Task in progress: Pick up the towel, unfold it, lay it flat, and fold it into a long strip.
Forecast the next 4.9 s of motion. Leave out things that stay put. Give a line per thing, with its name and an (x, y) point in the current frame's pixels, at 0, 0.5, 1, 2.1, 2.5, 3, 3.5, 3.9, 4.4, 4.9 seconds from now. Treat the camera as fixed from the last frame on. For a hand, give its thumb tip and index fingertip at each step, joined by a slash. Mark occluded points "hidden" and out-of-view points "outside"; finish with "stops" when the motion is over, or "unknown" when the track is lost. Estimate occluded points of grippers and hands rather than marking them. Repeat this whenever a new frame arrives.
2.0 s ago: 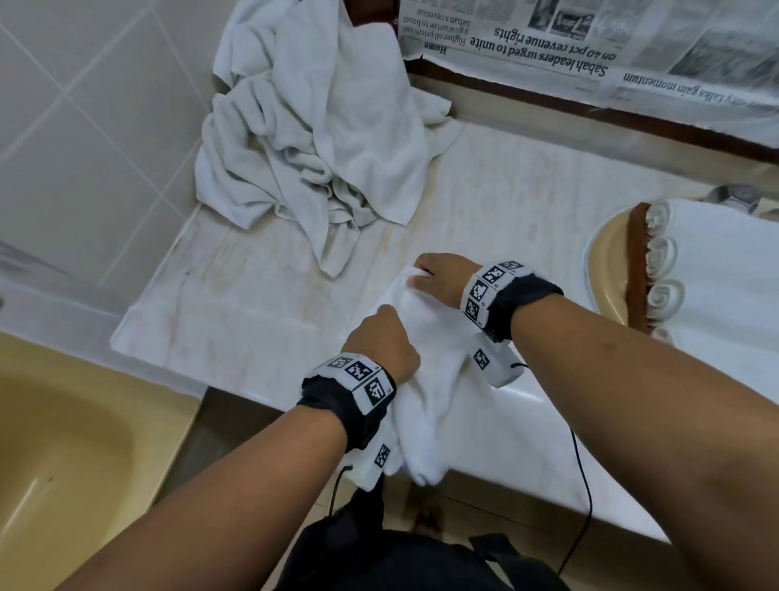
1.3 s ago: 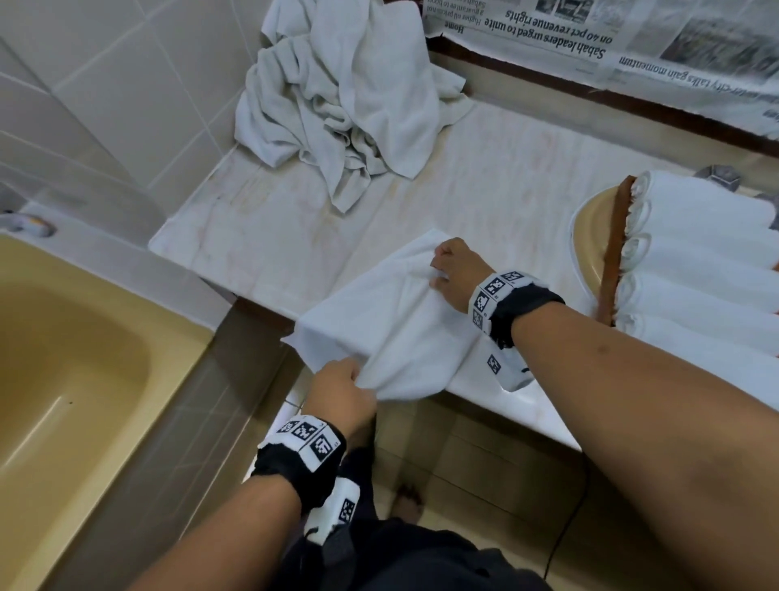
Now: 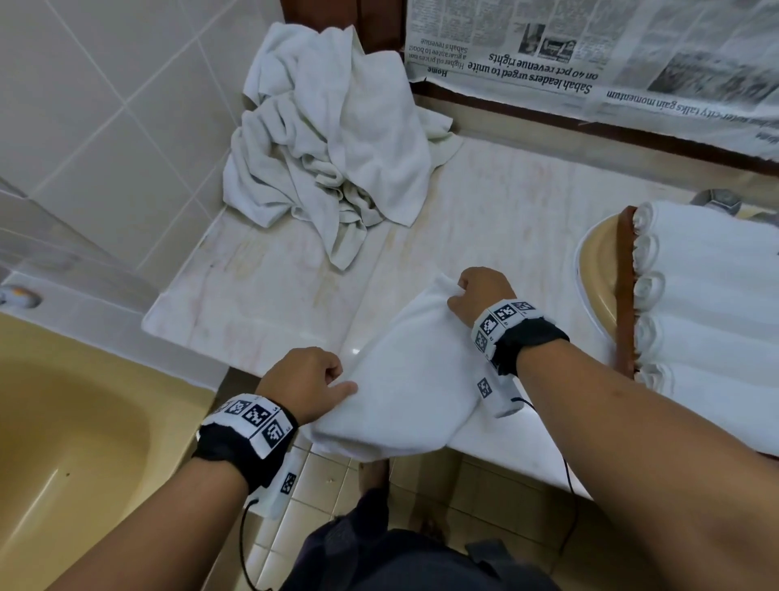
white hand towel: (408, 378) (436, 376) (446, 367) (481, 286) (488, 303) (498, 316) (498, 327) (499, 326) (496, 329) (518, 367)
left hand: (357, 381)/(336, 383) (438, 307)/(418, 310) (444, 297)/(429, 284) (489, 238)/(501, 214) (417, 395)/(430, 378) (472, 439)/(455, 376) (416, 463)/(446, 407) (450, 459)/(453, 402) (404, 445)/(449, 400) (429, 495)/(415, 486)
right hand: (459, 296)/(465, 297) (465, 315)/(465, 301) (509, 312)/(506, 310) (494, 333)/(500, 304) (503, 319)/(512, 285) (499, 493)/(495, 413) (489, 500)/(493, 427) (478, 477)/(489, 426) (516, 484)/(493, 431) (541, 498)/(543, 509)

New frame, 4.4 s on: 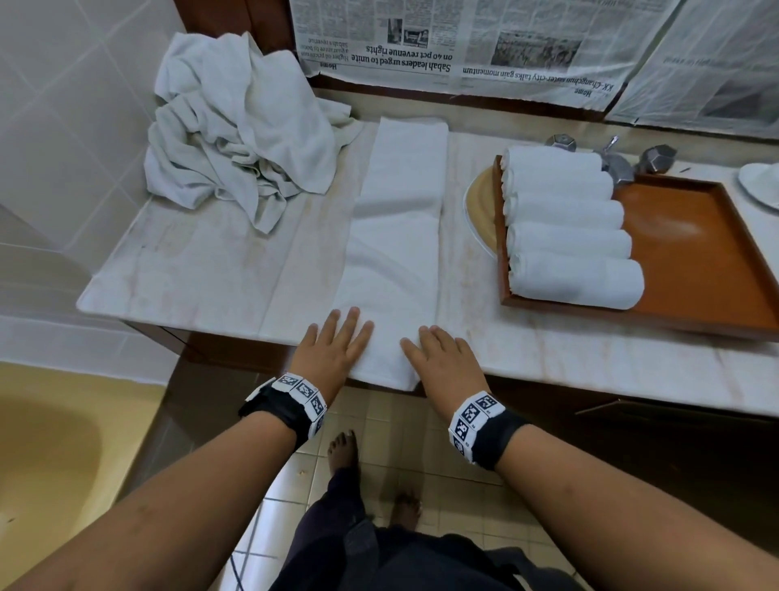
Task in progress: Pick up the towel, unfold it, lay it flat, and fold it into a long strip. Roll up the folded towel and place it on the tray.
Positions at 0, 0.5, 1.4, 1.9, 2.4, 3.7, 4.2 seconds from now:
white hand towel: (394, 250) (397, 254) (403, 259) (404, 258) (404, 248) (403, 261) (404, 272)
left hand: (337, 364)/(367, 315) (342, 361)/(332, 360) (383, 202)/(377, 194) (379, 211)/(377, 199) (375, 203)/(367, 172) (371, 376)/(378, 334) (352, 364)/(362, 337)
right hand: (431, 374)/(407, 334) (434, 355)/(439, 367) (442, 209)/(445, 218) (441, 220)/(447, 221) (441, 209)/(448, 193) (420, 340)/(417, 314) (447, 370)/(442, 359)

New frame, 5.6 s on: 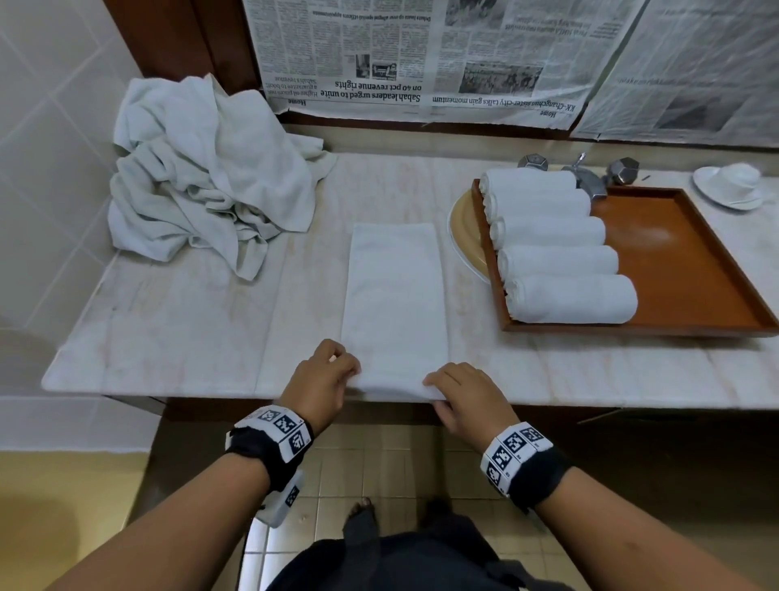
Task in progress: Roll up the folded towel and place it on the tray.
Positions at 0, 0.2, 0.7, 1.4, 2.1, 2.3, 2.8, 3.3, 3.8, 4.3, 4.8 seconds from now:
white hand towel: (394, 314) (394, 315) (393, 312) (387, 317) (386, 322) (385, 324) (383, 328) (383, 328) (380, 334) (377, 333) (374, 333)
left hand: (343, 380)/(353, 376) (350, 396)/(351, 380) (352, 368)/(349, 369) (361, 378)/(353, 369) (353, 360)/(352, 351) (351, 356)/(351, 344) (352, 351)/(343, 358) (338, 339)/(326, 362) (375, 387)/(348, 365) (363, 350)/(347, 352) (365, 379)/(347, 357)
right hand: (435, 404)/(426, 385) (429, 385)/(424, 374) (425, 370)/(424, 360) (423, 370)/(417, 359) (422, 356)/(420, 342) (407, 379)/(412, 352) (406, 344)/(409, 349) (398, 382)/(407, 362) (403, 349)/(406, 350) (411, 386)/(397, 355) (400, 405)/(390, 360)

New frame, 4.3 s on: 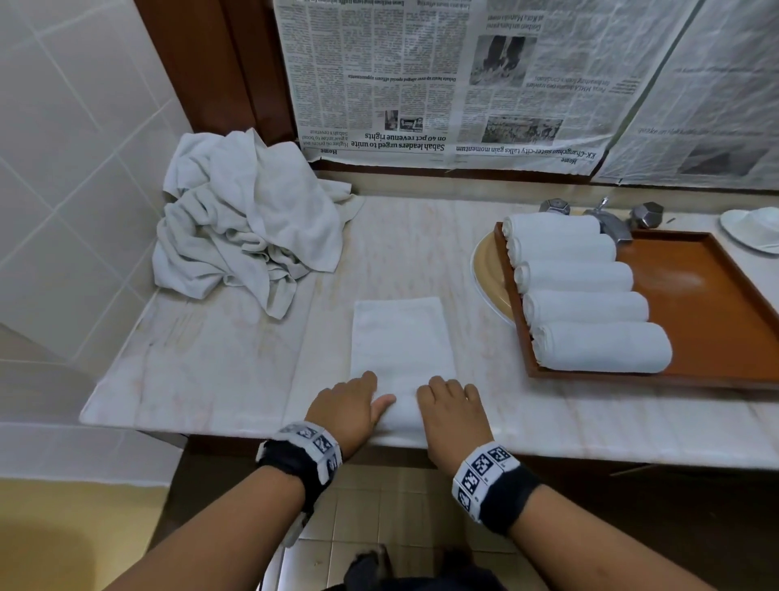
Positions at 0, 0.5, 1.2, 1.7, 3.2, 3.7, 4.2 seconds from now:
white hand towel: (402, 375) (399, 375) (399, 379) (399, 386) (403, 376) (405, 387) (593, 453)
left hand: (388, 393)/(372, 394) (389, 423)/(372, 398) (400, 436)/(381, 401) (412, 403)/(386, 400) (412, 395)/(387, 372) (394, 398)/(382, 428) (632, 419)/(587, 394)
right hand: (436, 431)/(422, 399) (424, 451)/(415, 404) (417, 402)/(416, 393) (428, 437)/(420, 393) (428, 419)/(420, 360) (417, 407)/(423, 375) (634, 517)/(586, 446)

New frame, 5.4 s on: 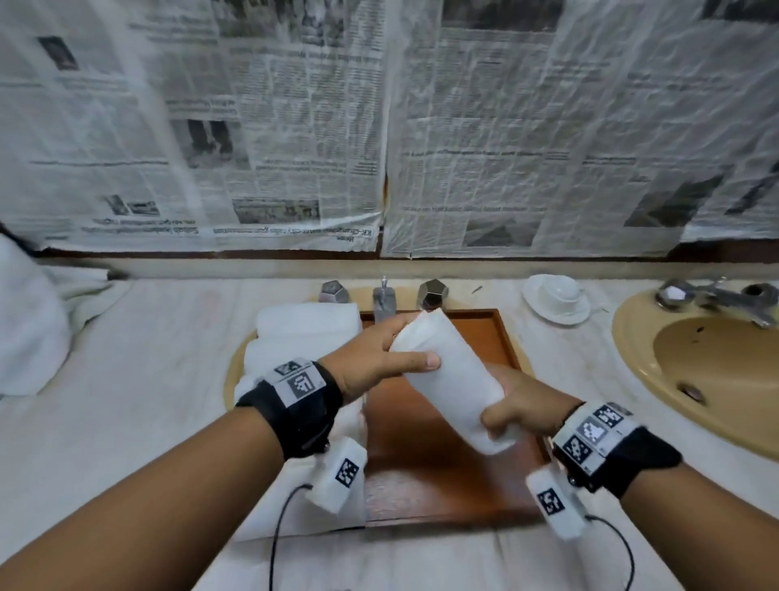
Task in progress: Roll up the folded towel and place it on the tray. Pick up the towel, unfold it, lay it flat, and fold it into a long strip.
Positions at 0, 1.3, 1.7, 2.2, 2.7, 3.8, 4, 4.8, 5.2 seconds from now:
white hand towel: (456, 381) (460, 324) (465, 323) (467, 323) (463, 322) hidden hidden hidden hidden
crumpled white towel: (24, 323) (24, 323) (24, 323) (24, 323) (24, 323) (24, 323) (8, 313) outside outside
left hand: (438, 357)/(435, 321) (440, 322)/(439, 306) (455, 337)/(443, 304) (452, 333)/(445, 303) (443, 327)/(434, 287) outside outside outside outside
right hand: (486, 427)/(452, 382) (492, 338)/(476, 308) (490, 315)/(478, 306) (482, 321)/(478, 308) (490, 332)/(480, 294) outside outside/(54, 307) outside outside

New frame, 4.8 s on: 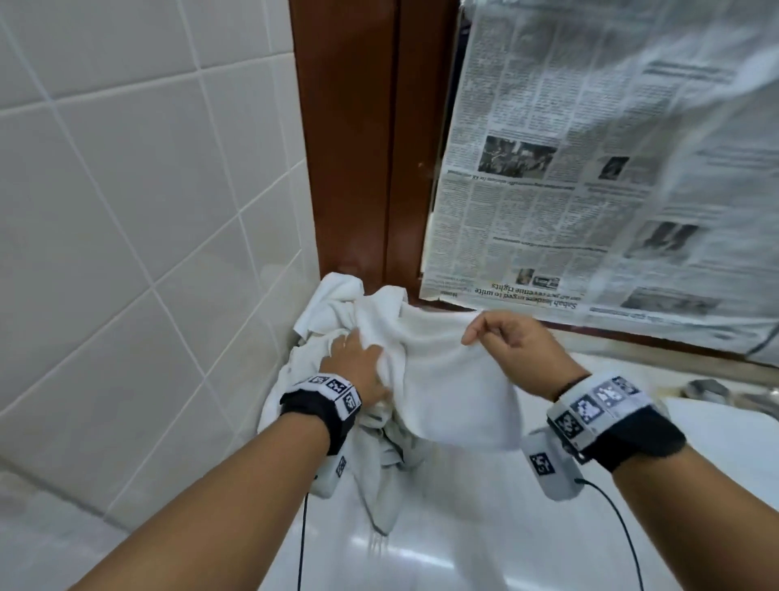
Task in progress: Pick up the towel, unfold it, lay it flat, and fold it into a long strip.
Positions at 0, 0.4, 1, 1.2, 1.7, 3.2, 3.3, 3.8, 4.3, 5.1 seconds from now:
off-white hand towel: (371, 420) (358, 413) (335, 392) (345, 386) (350, 305) outside outside outside outside outside
crumpled white towel: (441, 372) (411, 366) (381, 303) (384, 308) hidden (378, 337) stops
left hand: (385, 391)/(379, 347) (332, 395)/(338, 384) (290, 455)/(283, 460) (304, 403)/(300, 415) (314, 217)/(304, 207) outside outside outside outside (432, 440)/(414, 431)
right hand: (484, 335)/(466, 348) (421, 460)/(425, 420) (379, 353)/(373, 326) (389, 376)/(379, 335) (382, 217)/(365, 198) outside outside outside outside outside/(761, 529)

